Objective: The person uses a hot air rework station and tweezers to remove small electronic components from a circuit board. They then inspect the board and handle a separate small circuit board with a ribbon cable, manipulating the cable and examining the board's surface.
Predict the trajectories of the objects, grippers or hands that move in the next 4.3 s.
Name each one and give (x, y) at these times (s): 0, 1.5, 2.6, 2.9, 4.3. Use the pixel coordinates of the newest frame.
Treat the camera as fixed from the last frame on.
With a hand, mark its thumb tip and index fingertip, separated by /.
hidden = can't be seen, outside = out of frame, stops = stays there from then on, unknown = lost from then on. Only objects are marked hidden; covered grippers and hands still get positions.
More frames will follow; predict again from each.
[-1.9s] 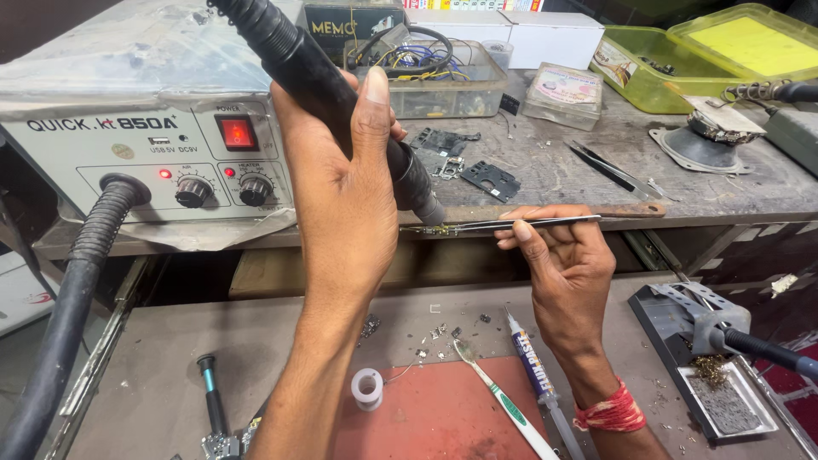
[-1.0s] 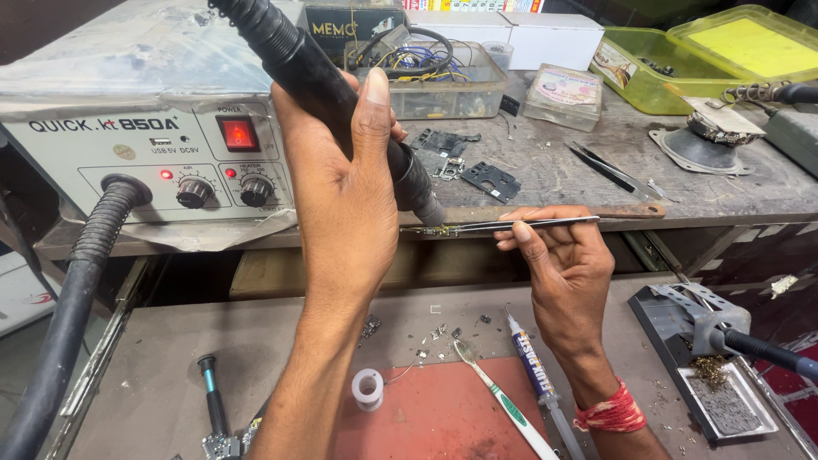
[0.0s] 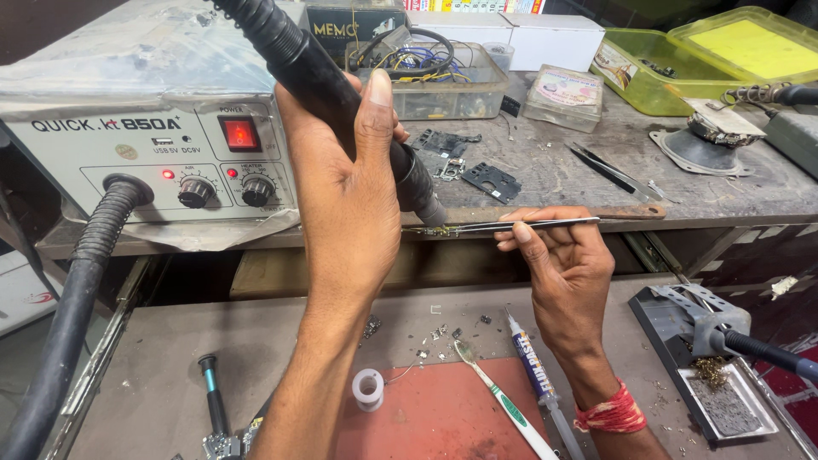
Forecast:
black hot air gun handpiece: (337, 107) (337, 107) (340, 105) (317, 113) (253, 151)
black tweezers: (524, 225) (525, 225) (528, 224) (536, 223) (572, 213)
left hand: (382, 85)/(365, 95) (381, 84)/(367, 96) (385, 82)/(367, 92) (346, 73)/(334, 78) (235, 89)/(235, 103)
right hand: (520, 228)/(527, 218) (522, 227)/(528, 217) (524, 227)/(533, 217) (534, 223)/(543, 213) (568, 213)/(584, 207)

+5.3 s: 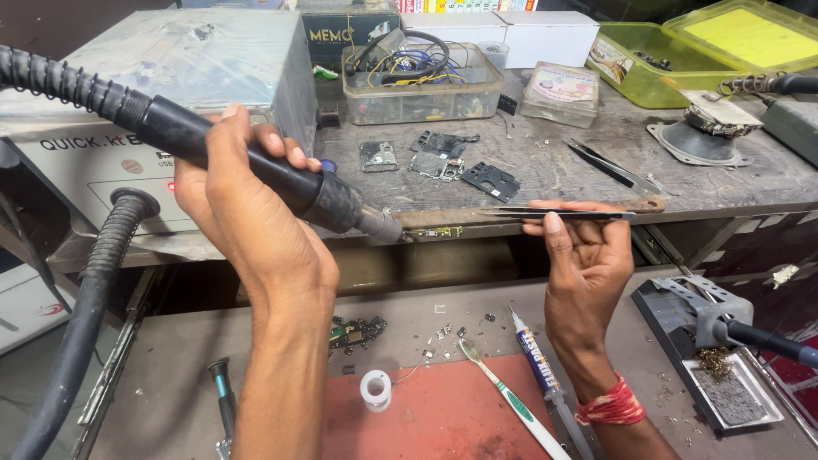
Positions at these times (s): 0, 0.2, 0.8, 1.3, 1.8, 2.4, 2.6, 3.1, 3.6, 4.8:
black hot air gun handpiece: (251, 166) (253, 169) (240, 165) (248, 164) (235, 164) (229, 162) (230, 162) (235, 162) (241, 162) (240, 166)
left hand: (233, 109)/(235, 120) (234, 112)/(236, 122) (224, 113)/(225, 122) (226, 112)/(232, 125) (212, 110)/(220, 119) (207, 111)/(216, 122) (208, 111)/(215, 124) (216, 111)/(221, 122) (222, 112)/(225, 120) (224, 115)/(226, 122)

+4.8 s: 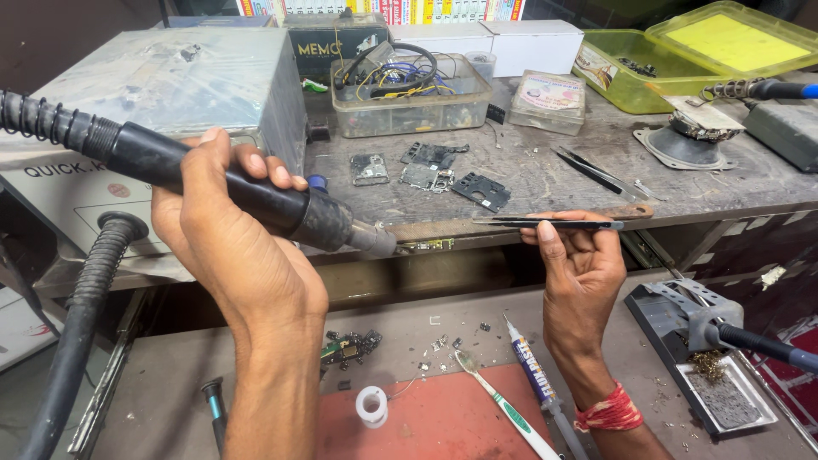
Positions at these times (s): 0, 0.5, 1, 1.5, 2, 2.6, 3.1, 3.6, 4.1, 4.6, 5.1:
black hot air gun handpiece: (230, 185) (231, 185) (230, 184) (231, 184) (235, 183) (230, 184) (232, 183) (253, 177) (266, 176) (274, 177) (282, 176)
black tweezers: (547, 224) (549, 224) (539, 226) (539, 226) (539, 226) (539, 226) (539, 225) (532, 228) (518, 234) (508, 238) (505, 241)
left hand: (212, 136)/(215, 142) (212, 134)/(214, 142) (214, 135)/(217, 142) (213, 134)/(216, 142) (216, 133)/(219, 144) (214, 135)/(215, 141) (215, 135)/(217, 141) (240, 129)/(239, 140) (252, 128)/(253, 141) (262, 129)/(260, 140) (271, 132)/(268, 140)
right hand: (543, 227)/(556, 217) (545, 226)/(558, 218) (537, 230)/(550, 219) (536, 230)/(549, 218) (536, 230)/(549, 219) (538, 229)/(550, 218) (537, 228)/(549, 218) (530, 233)/(542, 220) (516, 238)/(525, 227) (507, 243)/(519, 231) (501, 245)/(513, 234)

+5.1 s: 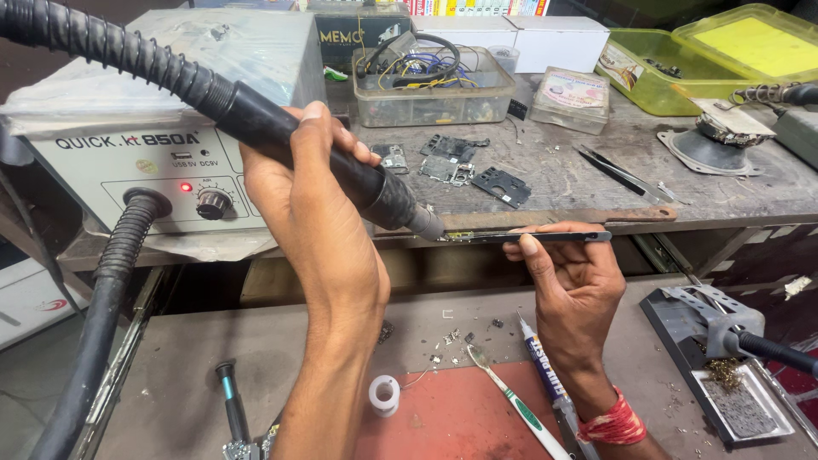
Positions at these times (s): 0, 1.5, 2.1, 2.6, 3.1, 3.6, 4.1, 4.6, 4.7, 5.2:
black hot air gun handpiece: (322, 156) (334, 154) (337, 154) (336, 154) (335, 154) (336, 155) (344, 154) stops
black tweezers: (533, 236) (532, 246) (531, 246) (528, 247) (527, 249) (525, 252) (524, 255) stops
left hand: (314, 111)/(311, 119) (328, 110)/(328, 125) (332, 110)/(329, 124) (329, 109)/(326, 125) (330, 111)/(329, 125) (332, 111)/(330, 125) (340, 112)/(337, 125) stops
right hand: (529, 240)/(542, 230) (519, 250)/(537, 235) (517, 251)/(536, 234) (515, 253)/(536, 235) (514, 255)/(534, 238) (512, 256)/(532, 241) (509, 260)/(527, 244) stops

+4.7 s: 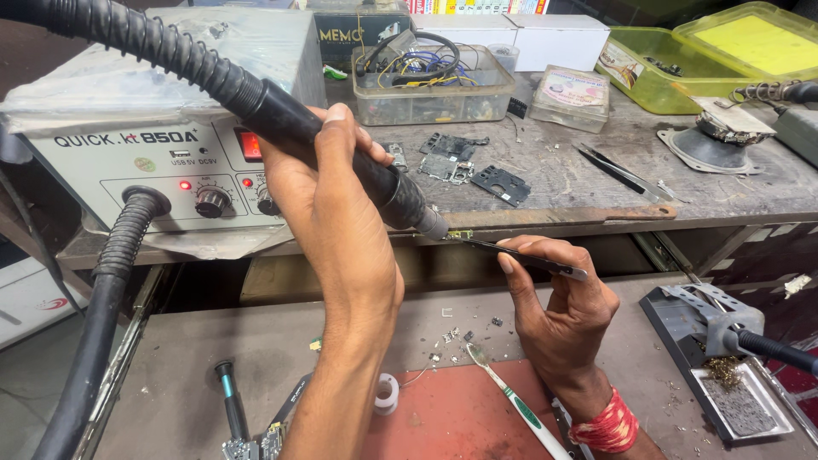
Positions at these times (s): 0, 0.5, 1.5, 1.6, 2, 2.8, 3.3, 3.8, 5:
black tweezers: (519, 256) (517, 258) (508, 267) (507, 268) (501, 276) stops
right hand: (505, 261)/(523, 247) (505, 262)/(523, 248) (496, 267)/(514, 261) (495, 267)/(515, 263) (487, 276)/(505, 270) (481, 279)/(498, 275) (482, 279)/(499, 274) stops

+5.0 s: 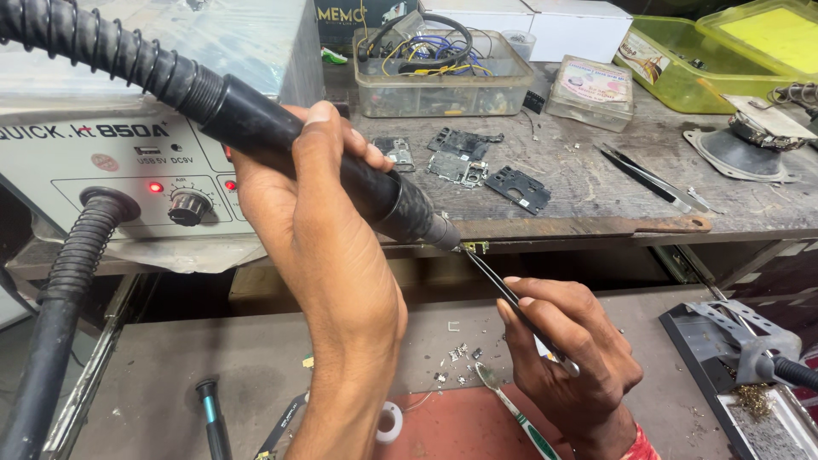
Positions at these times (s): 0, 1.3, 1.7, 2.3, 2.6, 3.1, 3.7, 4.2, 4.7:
black hot air gun handpiece: (325, 160) (344, 163) (348, 162) (347, 163) (343, 163) (332, 159) (325, 156) (323, 156) (332, 154)
black tweezers: (516, 307) (515, 308) (515, 308) (516, 309) (515, 310) (517, 308) (565, 263) (559, 253) (557, 246)
left hand: (322, 115)/(315, 121) (342, 119)/(343, 131) (349, 116)/(345, 126) (349, 119)/(345, 128) (343, 116)/(343, 129) (333, 113)/(329, 126) (327, 110)/(323, 125) (325, 110)/(321, 123) (333, 107)/(329, 120)
right hand: (501, 300)/(526, 300) (497, 301)/(523, 302) (497, 302)/(521, 303) (497, 303)/(524, 303) (497, 303)/(524, 304) (498, 303)/(523, 301) (559, 265)/(587, 254) (555, 256)/(585, 240) (556, 249)/(579, 215)

